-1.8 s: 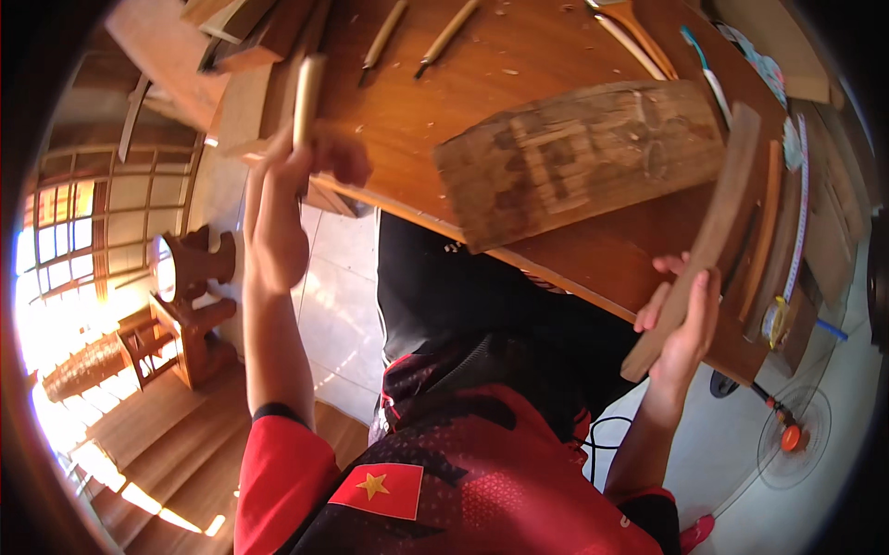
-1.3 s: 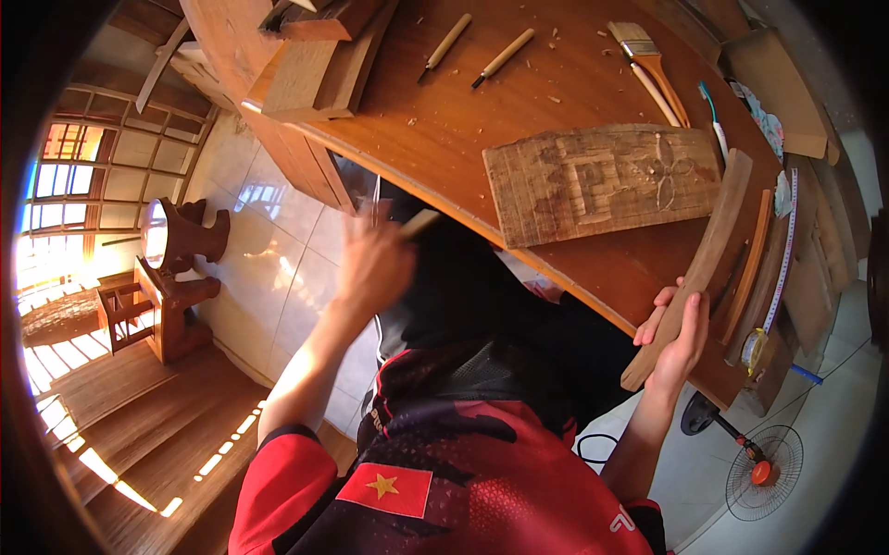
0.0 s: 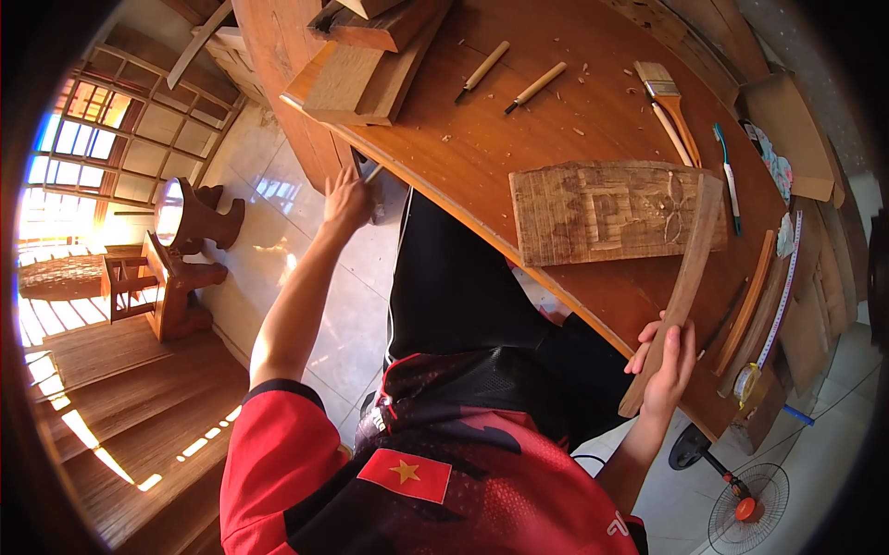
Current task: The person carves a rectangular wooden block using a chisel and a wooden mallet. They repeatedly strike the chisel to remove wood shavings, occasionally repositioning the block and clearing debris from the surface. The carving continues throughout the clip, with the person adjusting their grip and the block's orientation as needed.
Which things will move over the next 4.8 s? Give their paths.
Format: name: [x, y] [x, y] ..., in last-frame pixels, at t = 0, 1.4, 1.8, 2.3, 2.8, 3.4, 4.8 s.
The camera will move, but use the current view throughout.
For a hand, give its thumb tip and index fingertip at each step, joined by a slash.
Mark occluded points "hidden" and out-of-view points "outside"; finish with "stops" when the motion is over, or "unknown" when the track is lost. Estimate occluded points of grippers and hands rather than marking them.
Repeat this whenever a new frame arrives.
carved rectangular wooden block: [618, 212] [618, 244] [619, 253] [598, 238] [599, 248] stops
flat chisel with a pale wooden handle: [367, 179] [513, 294] [570, 338] [614, 325] [618, 172] [641, 168] [666, 295]
long wooden stick mallet: [683, 296] [691, 274] [699, 257] [719, 231] [726, 269] [725, 275] [748, 294]
left hand: [380, 186]/[379, 186] [538, 322]/[538, 279] [577, 372]/[567, 345] [620, 355]/[640, 315] [631, 200]/[622, 194] [641, 184]/[631, 204] [594, 230]/[614, 200]
right hand: [679, 327]/[664, 313] [701, 287]/[673, 266] [709, 263]/[679, 256] [736, 229]/[697, 206] [731, 308]/[704, 298] [725, 322]/[702, 309] [689, 318]/[717, 303]

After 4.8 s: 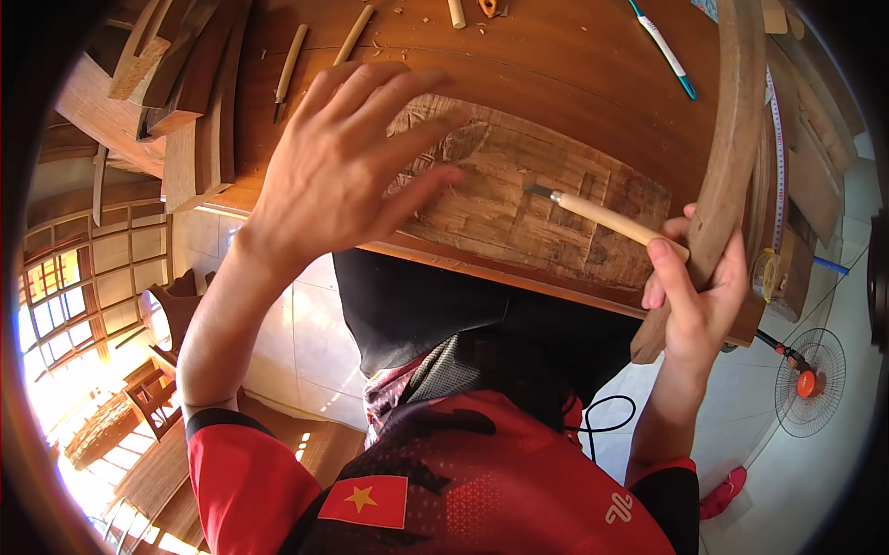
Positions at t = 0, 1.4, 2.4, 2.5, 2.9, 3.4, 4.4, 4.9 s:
flat chisel with a pale wooden handle: [608, 219] [591, 203] [583, 192] [582, 190] [578, 190] [593, 176] [586, 191] [583, 199]
long wooden stick mallet: [728, 180] [720, 239] [640, 336] [652, 341] [643, 341] [660, 338] stops
left hand: [458, 188]/[470, 134] [592, 213]/[588, 196] [584, 205]/[573, 188] [584, 204]/[571, 188] [577, 199]/[573, 186] [594, 184]/[588, 172] [592, 199]/[602, 190] [591, 212]/[606, 205]
right hand: [651, 241]/[689, 204] [712, 270]/[683, 256] [630, 389]/[609, 375] [628, 391]/[608, 378] [620, 393]/[600, 379] [649, 382]/[621, 368] [624, 400]/[608, 377] [619, 403]/[606, 379]

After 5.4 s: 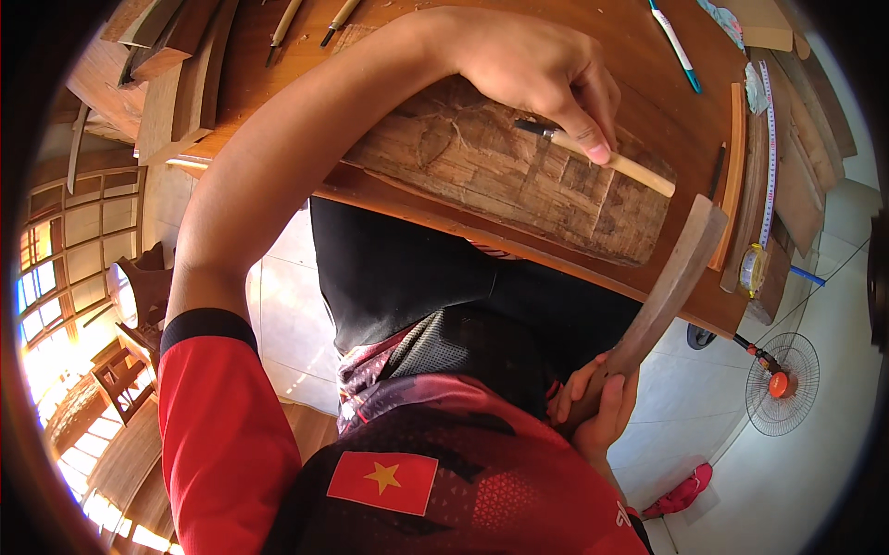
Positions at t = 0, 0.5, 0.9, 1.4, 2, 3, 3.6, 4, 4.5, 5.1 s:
flat chisel with a pale wooden handle: [597, 154] [606, 153] [602, 156] [599, 158] [596, 155] [587, 157] [590, 144] [614, 143] [601, 155] [582, 46]
long wooden stick mallet: [656, 316] [658, 313] [661, 316] [656, 317] [635, 311] [635, 308] [622, 303] [660, 312] [666, 314] [647, 301]
left hand: [608, 161]/[610, 156] [616, 162]/[625, 163] [613, 161]/[622, 163] [613, 164]/[621, 162] [606, 162]/[611, 160] [596, 162]/[587, 155] [605, 145]/[598, 145] [619, 146]/[627, 144] [610, 161]/[615, 156] [582, 55]/[577, 57]
right hand: [617, 375]/[600, 353] [626, 373]/[608, 348] [616, 376]/[601, 350] [616, 373]/[600, 349] [609, 375]/[593, 350] [606, 375]/[592, 350] [594, 376]/[576, 355] [626, 373]/[606, 348] [617, 378]/[603, 350] [611, 371]/[597, 346]

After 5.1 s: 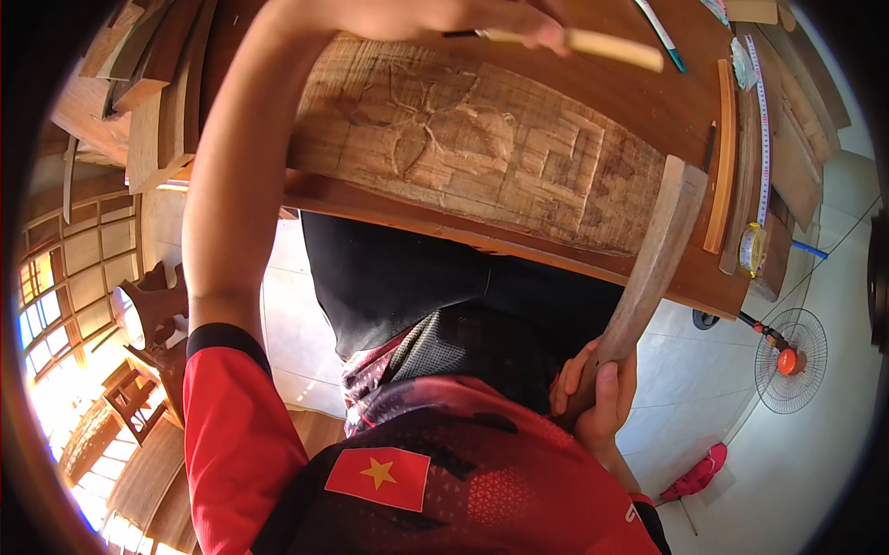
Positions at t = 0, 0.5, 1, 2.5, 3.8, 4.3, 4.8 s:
flat chisel with a pale wooden handle: [558, 39] [541, 80] [491, 31] [558, 52] [599, 153] stops
long wooden stick mallet: [643, 291] [645, 280] [643, 280] [648, 279] [672, 310] [645, 306] [637, 308]
left hand: [558, 48]/[555, 50] [496, 107]/[496, 69] [462, 65]/[451, 31] [566, 83]/[567, 76] [584, 180]/[604, 161] [584, 188]/[595, 177] [588, 174]/[592, 175]
right hand: [610, 363]/[595, 338] [615, 349]/[599, 329] [618, 344]/[600, 323] [626, 335]/[610, 319] [631, 367]/[611, 334] [614, 374]/[594, 344] [610, 376]/[590, 350]

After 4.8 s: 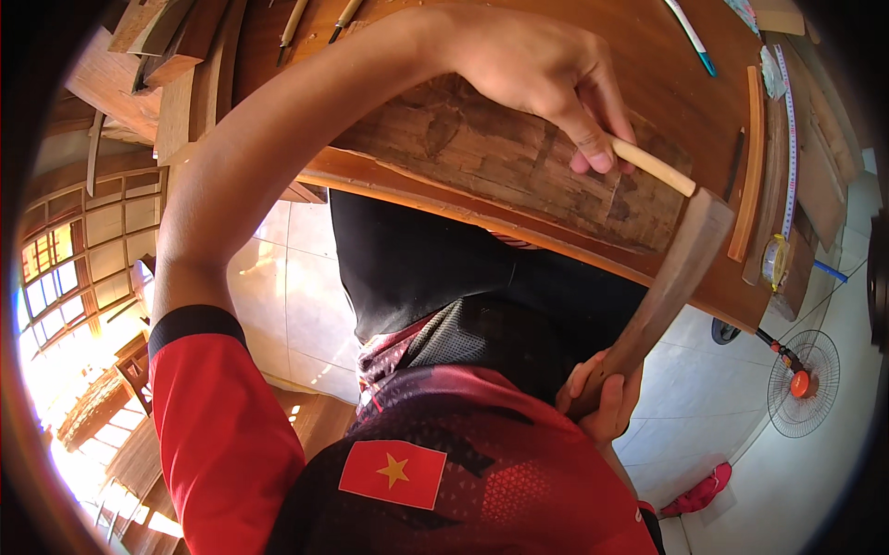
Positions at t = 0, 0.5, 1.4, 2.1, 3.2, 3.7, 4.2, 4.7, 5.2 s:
flat chisel with a pale wooden handle: [620, 148] [616, 151] [609, 150] [606, 143] [602, 141] [598, 140] stops
long wooden stick mallet: [657, 309] [645, 311] [666, 319] [636, 305] [646, 310] [643, 303] [639, 298] [636, 292] [652, 307]
left hand: [611, 168]/[616, 170] [601, 173]/[608, 160] [600, 174]/[607, 165] [604, 167]/[612, 161] [609, 160]/[612, 150] [605, 161]/[612, 152] [601, 160]/[614, 151] [597, 158]/[609, 147] [594, 154]/[606, 143]
right hand: [627, 378]/[608, 350] [615, 375]/[595, 352] [620, 369]/[599, 346] [618, 362]/[597, 345] [615, 361]/[592, 344] [613, 360]/[590, 339] [622, 358]/[597, 336] [625, 353]/[596, 338] [614, 361]/[590, 341]

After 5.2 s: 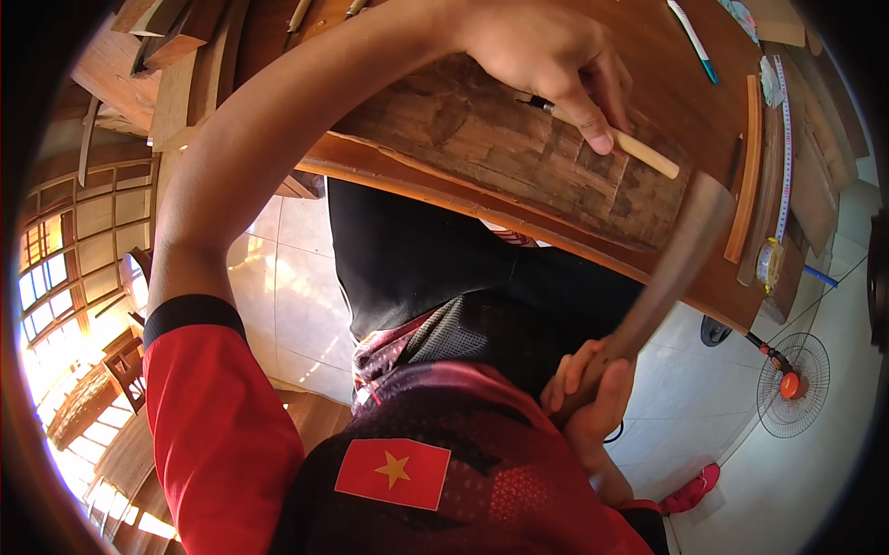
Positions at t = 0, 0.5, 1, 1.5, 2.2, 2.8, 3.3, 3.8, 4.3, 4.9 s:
flat chisel with a pale wooden handle: [606, 133] [600, 134] [596, 138] [591, 138] [591, 130] [584, 132] [588, 119] [585, 125] stops
long wooden stick mallet: [654, 302] [652, 303] [649, 302] [650, 301] [634, 289] [646, 287] [642, 281] [660, 296] [638, 282] [635, 285]
left hand: [606, 149]/[615, 140] [602, 148]/[612, 140] [591, 154]/[603, 142] [587, 154]/[601, 141] [591, 152]/[596, 142] [582, 146]/[594, 136] [587, 137]/[578, 125] [581, 144]/[578, 129] [578, 144]/[611, 135] [585, 146]/[611, 136]
right hand: [617, 356]/[592, 336] [621, 351]/[594, 334] [612, 360]/[587, 339] [609, 357]/[587, 338] [607, 358]/[589, 334] [609, 355]/[588, 337] [610, 353]/[589, 335] [611, 349]/[591, 333] [606, 346]/[585, 331] [603, 343]/[585, 328]

